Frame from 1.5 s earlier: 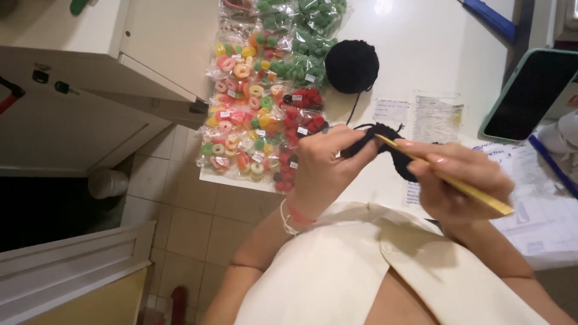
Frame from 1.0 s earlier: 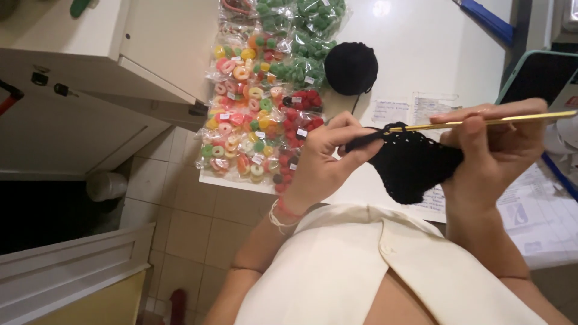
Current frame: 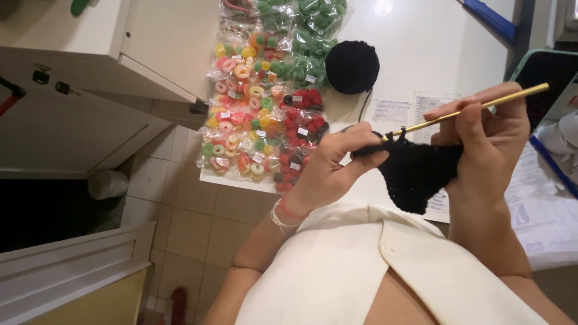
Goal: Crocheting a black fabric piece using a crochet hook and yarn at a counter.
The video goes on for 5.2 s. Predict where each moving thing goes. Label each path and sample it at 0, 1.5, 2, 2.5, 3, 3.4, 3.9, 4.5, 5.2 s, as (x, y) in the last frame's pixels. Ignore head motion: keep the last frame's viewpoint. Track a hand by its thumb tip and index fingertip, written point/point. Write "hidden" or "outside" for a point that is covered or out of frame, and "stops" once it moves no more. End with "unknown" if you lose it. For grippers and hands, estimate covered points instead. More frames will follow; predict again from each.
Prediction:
gold crochet hook: (466, 112) (430, 143) (442, 115) (440, 129) (448, 109) (459, 120) (462, 173) (430, 172) (460, 163)
black crocheted fabric piece: (415, 170) (396, 160) (406, 164) (403, 161) (418, 185) (411, 167) (403, 159) (390, 152) (399, 157)
left hand: (383, 155)/(385, 154) (385, 142)/(388, 137) (382, 136)/(379, 131) (384, 142)/(389, 129) (381, 181)/(392, 174) (386, 153)/(374, 164) (379, 142)/(386, 140) (379, 137)/(378, 135) (374, 130)/(374, 123)
right hand: (468, 103)/(469, 106) (412, 143)/(430, 141) (442, 103)/(455, 119) (431, 129)/(450, 123) (459, 93)/(449, 106) (455, 112)/(459, 122) (440, 163)/(450, 159) (408, 165)/(419, 162) (444, 155)/(466, 154)

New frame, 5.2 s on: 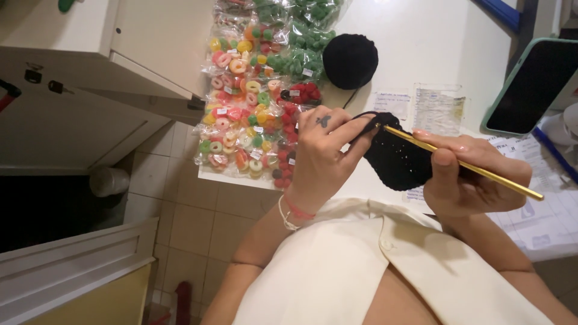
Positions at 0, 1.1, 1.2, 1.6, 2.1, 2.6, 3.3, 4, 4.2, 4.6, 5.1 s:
gold crochet hook: (461, 162) (419, 180) (414, 185) (417, 146) (483, 123) (451, 123) (447, 152) (491, 113) (484, 117) (490, 121) (443, 172)
black crocheted fabric piece: (397, 155) (389, 148) (388, 149) (387, 159) (412, 162) (424, 177) (410, 165) (384, 150) (379, 173) (375, 174) (374, 125)
left hand: (372, 128)/(372, 120) (369, 128)/(367, 113) (368, 128)/(365, 116) (387, 142)/(381, 139) (378, 143)/(375, 145) (405, 165)/(395, 150) (406, 140)/(408, 108) (387, 155)/(401, 155) (385, 155)/(400, 157) (381, 156)/(390, 163) (387, 123)/(376, 126)
right hand: (444, 153)/(467, 152) (410, 177)/(420, 174) (400, 173)/(412, 175) (407, 145)/(420, 141) (479, 114)/(489, 116) (459, 110)/(464, 124) (435, 156)/(443, 143) (494, 113)/(493, 106) (486, 119)/(490, 112) (494, 118)/(497, 115) (433, 165)/(439, 168)

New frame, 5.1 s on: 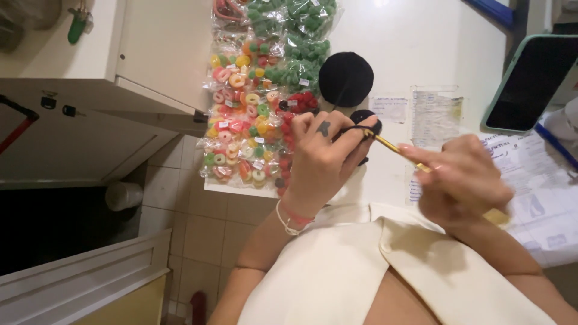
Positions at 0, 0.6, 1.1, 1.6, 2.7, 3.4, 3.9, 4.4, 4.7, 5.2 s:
gold crochet hook: (432, 174) (453, 99) (398, 122) (399, 122) (424, 105) (396, 85) (389, 85) (398, 89) (411, 97) (437, 101)
black crocheted fabric piece: (363, 131) (363, 168) (369, 148) (372, 157) (395, 135) (394, 121) (391, 120) (387, 120) (389, 130) (391, 143)
left hand: (375, 129)/(365, 132) (367, 147)/(381, 142) (366, 134)/(367, 116) (384, 140)/(365, 131) (399, 90)/(401, 95) (373, 78)/(380, 77) (367, 78)/(371, 78) (370, 77)/(375, 78) (386, 93)/(383, 93) (368, 147)/(374, 139)
right hand: (422, 168)/(428, 171) (451, 90)/(455, 96) (396, 119)/(398, 117) (386, 121)/(399, 113) (406, 108)/(420, 88) (435, 104)/(429, 106) (407, 94)/(409, 95) (405, 121)/(401, 80) (400, 94)/(393, 84) (419, 100)/(424, 90)

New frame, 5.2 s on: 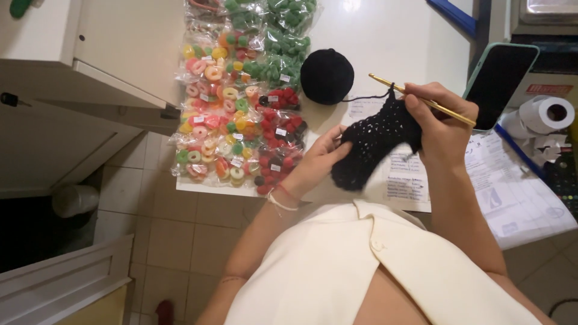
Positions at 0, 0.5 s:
gold crochet hook: (422, 99) (425, 137)
black crocheted fabric piece: (377, 140) (393, 146)
left hand: (354, 144)/(359, 137) (393, 148)/(386, 147)
right hand: (406, 98)/(410, 89) (415, 129)/(422, 126)

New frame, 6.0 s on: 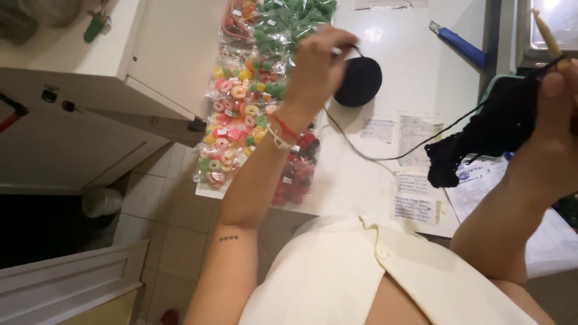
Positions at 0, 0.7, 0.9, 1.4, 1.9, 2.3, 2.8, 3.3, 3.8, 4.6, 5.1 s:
gold crochet hook: (553, 47) (515, 119) (459, 118) (435, 134) (430, 135) (445, 153) (477, 155) (490, 164) (481, 166) (488, 176) (489, 182)
black crocheted fabric piece: (488, 126) (441, 161) (411, 149) (398, 149) (391, 159) (406, 163) (392, 178) (388, 174) (389, 181) (381, 171) (383, 172)
left hand: (350, 59)/(357, 49) (289, 75)/(296, 64) (347, 140)/(346, 134) (403, 161)/(403, 140) (398, 180)/(391, 142) (394, 161)/(409, 154) (402, 167)/(407, 153) (397, 160)/(403, 146) (401, 167)/(408, 151) (399, 148)/(404, 144) (394, 153)/(402, 147)
right hand: (551, 72)/(566, 68) (490, 97)/(508, 101) (434, 103)/(449, 102) (419, 124)/(428, 121) (409, 127)/(417, 122) (429, 141)/(438, 138) (472, 153)/(486, 147) (491, 162)/(501, 154) (463, 158)/(476, 159) (471, 171)/(498, 173) (471, 173)/(499, 177)

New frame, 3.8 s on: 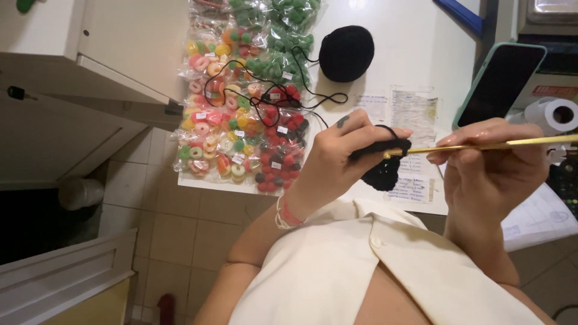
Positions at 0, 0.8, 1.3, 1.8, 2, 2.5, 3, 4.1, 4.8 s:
gold crochet hook: (481, 146) (491, 158) (491, 165) (454, 195) (430, 158) (490, 125) (471, 135) (462, 120) (482, 154)
black crocheted fabric piece: (382, 165) (373, 156) (376, 156) (383, 156) (386, 159) (378, 159) (374, 151) (362, 170) (360, 159)
left hand: (394, 149)/(402, 132) (392, 129)/(398, 125) (387, 135)/(396, 128) (395, 141)/(388, 131) (397, 145)/(396, 131) (388, 144)/(388, 128) (386, 131)/(379, 121) (378, 164)/(384, 146) (372, 140)/(374, 135)
right hand: (463, 138)/(476, 139) (472, 154)/(501, 154) (472, 156)/(501, 159) (432, 172)/(449, 184) (419, 153)/(435, 159) (482, 119)/(498, 120) (452, 132)/(474, 130) (465, 118)/(467, 113) (462, 152)/(482, 148)

